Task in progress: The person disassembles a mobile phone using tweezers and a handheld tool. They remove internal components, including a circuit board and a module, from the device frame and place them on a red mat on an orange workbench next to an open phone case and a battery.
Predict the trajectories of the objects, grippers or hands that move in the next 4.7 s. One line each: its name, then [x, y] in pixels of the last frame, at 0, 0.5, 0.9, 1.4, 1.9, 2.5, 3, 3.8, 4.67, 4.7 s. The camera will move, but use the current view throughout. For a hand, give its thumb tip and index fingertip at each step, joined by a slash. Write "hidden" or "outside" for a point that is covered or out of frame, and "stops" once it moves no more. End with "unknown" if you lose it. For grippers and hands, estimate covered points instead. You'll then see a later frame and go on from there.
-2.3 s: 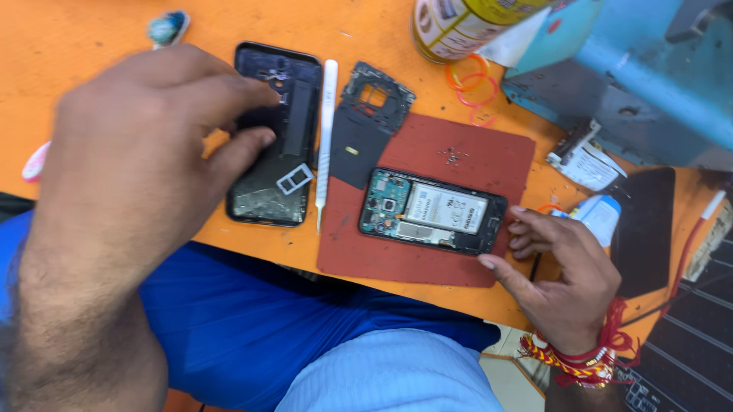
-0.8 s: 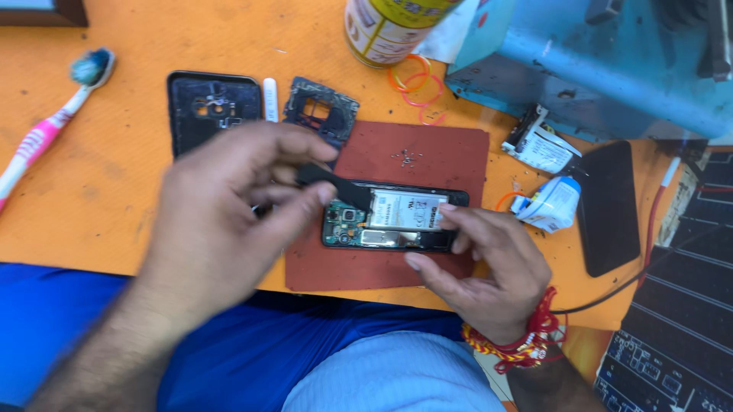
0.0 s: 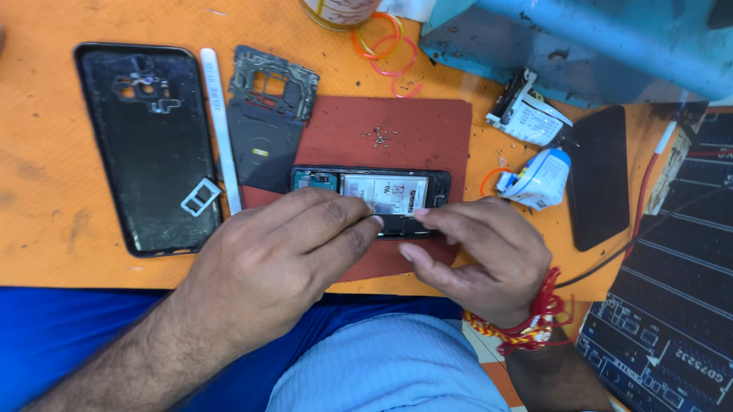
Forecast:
narrow black plastic cover strip: [387, 225] [387, 231] [387, 231] [388, 230] [389, 229] [388, 234] [386, 233] [373, 231] [322, 240] [322, 240]
left hand: [348, 259]/[367, 228] [346, 263]/[365, 233] [346, 268]/[366, 237] [353, 272]/[369, 240] [354, 273]/[368, 235] [357, 274]/[367, 243] [345, 291]/[356, 247] [356, 292]/[361, 242] [218, 241]/[170, 192] [207, 239]/[146, 183]
right hand: [407, 245]/[428, 213] [430, 244]/[455, 203] [426, 245]/[449, 203] [425, 246]/[443, 211] [426, 248]/[440, 214] [424, 247]/[421, 235] [428, 263]/[413, 242] [420, 262]/[396, 233] [401, 258]/[380, 228] [402, 257]/[380, 228]

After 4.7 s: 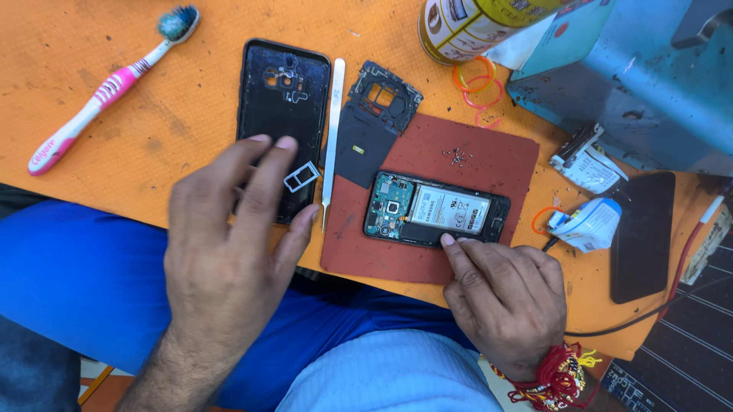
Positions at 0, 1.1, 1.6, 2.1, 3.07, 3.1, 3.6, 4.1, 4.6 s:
black inner phone cover with charging coil: [373, 124] [364, 118] [389, 127] [417, 245] [357, 163] [353, 157] [367, 167] [416, 225] [413, 215]
left hand: [305, 214]/[289, 152] [288, 203]/[215, 114] [289, 206]/[212, 114] [390, 249]/[385, 181] [293, 167]/[271, 121] [284, 157]/[258, 111] [286, 169]/[263, 126] [362, 215]/[366, 179] [370, 206]/[365, 180]
right hand: [460, 271]/[450, 238] [408, 101]/[406, 50] [452, 128]/[482, 48] [419, 229]/[414, 117] [428, 223]/[449, 192] [425, 225]/[438, 200] [404, 266]/[404, 233] [420, 265]/[480, 218] [406, 244]/[425, 181]

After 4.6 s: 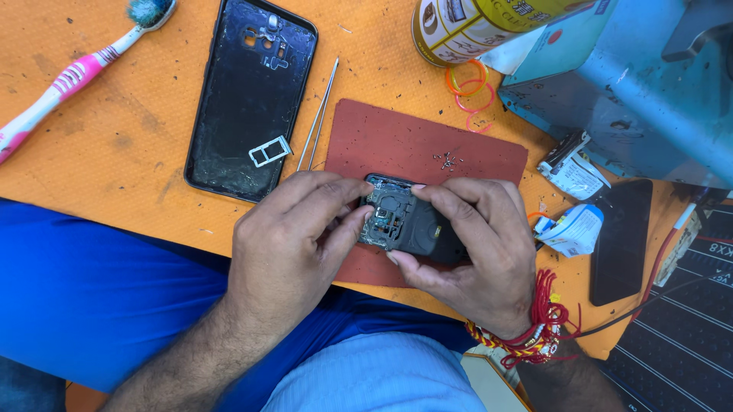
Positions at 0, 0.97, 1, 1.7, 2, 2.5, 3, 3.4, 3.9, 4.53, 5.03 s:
left hand: [368, 215]/[363, 188] [361, 222]/[365, 199] [362, 221]/[365, 201] [366, 220]/[365, 201] [363, 220]/[364, 200] [362, 225]/[360, 205] [362, 222]/[362, 201] [363, 223]/[363, 200] [331, 217]/[326, 194] [289, 175]/[273, 162] [335, 234]/[328, 208]
right hand: [402, 253]/[424, 190] [392, 253]/[407, 191] [391, 250]/[407, 191] [385, 250]/[410, 190] [372, 244]/[408, 190] [364, 250]/[406, 195] [386, 259]/[410, 204] [390, 290]/[391, 250] [376, 304]/[391, 250] [375, 297]/[396, 249] [371, 305]/[393, 250]

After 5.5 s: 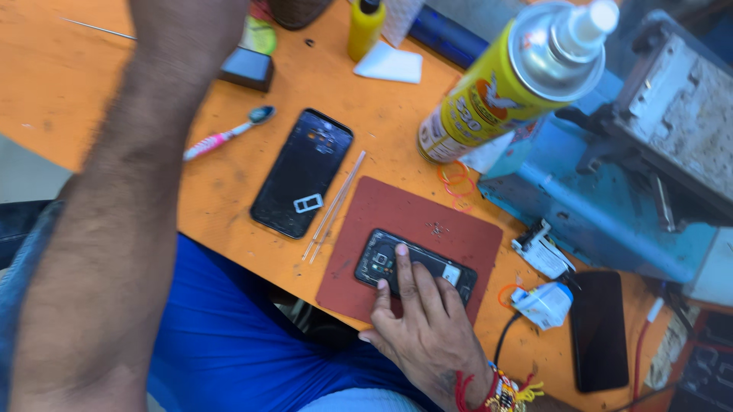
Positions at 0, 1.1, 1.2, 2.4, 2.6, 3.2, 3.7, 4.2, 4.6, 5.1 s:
pink precision screwdriver: hidden [385, 170] [387, 175] [385, 189] [395, 190] [386, 189] [385, 189] [383, 185] [377, 196] [388, 210]
right hand: [362, 333]/[384, 288] [390, 294]/[400, 279] stops

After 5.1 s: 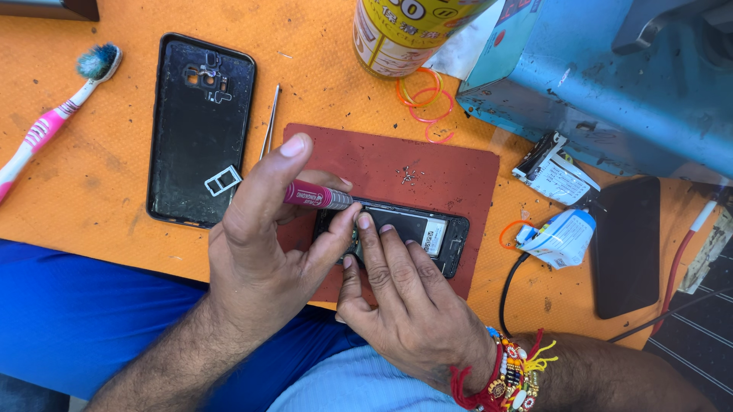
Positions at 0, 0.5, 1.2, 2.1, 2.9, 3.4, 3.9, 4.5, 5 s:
pink precision screwdriver: [320, 197] [337, 210] [362, 228] hidden hidden hidden hidden [364, 215] [370, 226]
left hand: [350, 213]/[291, 156] [362, 227]/[354, 197] [366, 260]/[392, 228] [377, 250]/[399, 208] [366, 223]/[379, 182] [369, 235]/[394, 195] [377, 259]/[404, 204] [373, 264]/[414, 225] [365, 255]/[418, 245]
right hand: [352, 287]/[364, 265] [353, 291]/[363, 266] [355, 295]/[366, 275] [341, 310]/[362, 277] [338, 307]/[360, 269] [342, 307]/[364, 273] [342, 307]/[361, 272] [339, 317]/[356, 269] [336, 317]/[353, 267]

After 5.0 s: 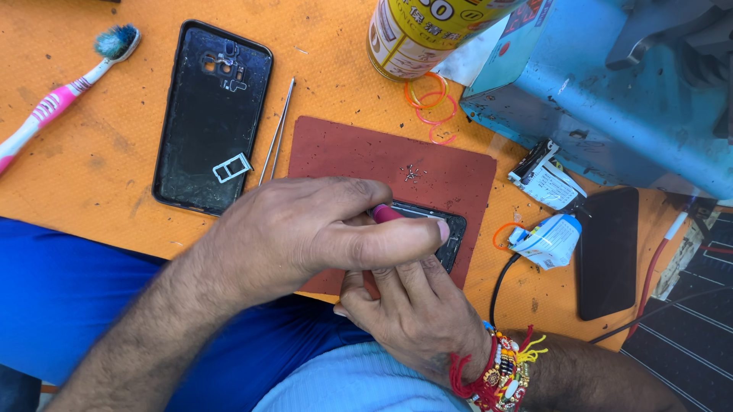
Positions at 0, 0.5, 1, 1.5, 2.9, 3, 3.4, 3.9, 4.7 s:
pink precision screwdriver: [384, 214] [344, 168] [379, 141] [355, 131] [275, 209] [276, 209] [296, 198] [300, 248] [324, 252]
left hand: [375, 244]/[431, 232] [366, 202]/[347, 127] [398, 172]/[364, 86] [388, 165]/[331, 79] [310, 216]/[237, 175] [313, 214]/[241, 170] [326, 205]/[263, 167] [327, 250]/[280, 211] [345, 261]/[318, 221]
right hand: [338, 307]/[359, 259] [339, 296]/[360, 255] [339, 297]/[362, 260] [345, 288]/[362, 259] [334, 303]/[357, 255] [333, 304]/[357, 255] [332, 306]/[357, 256] [360, 309]/[360, 248] [371, 309]/[364, 243]

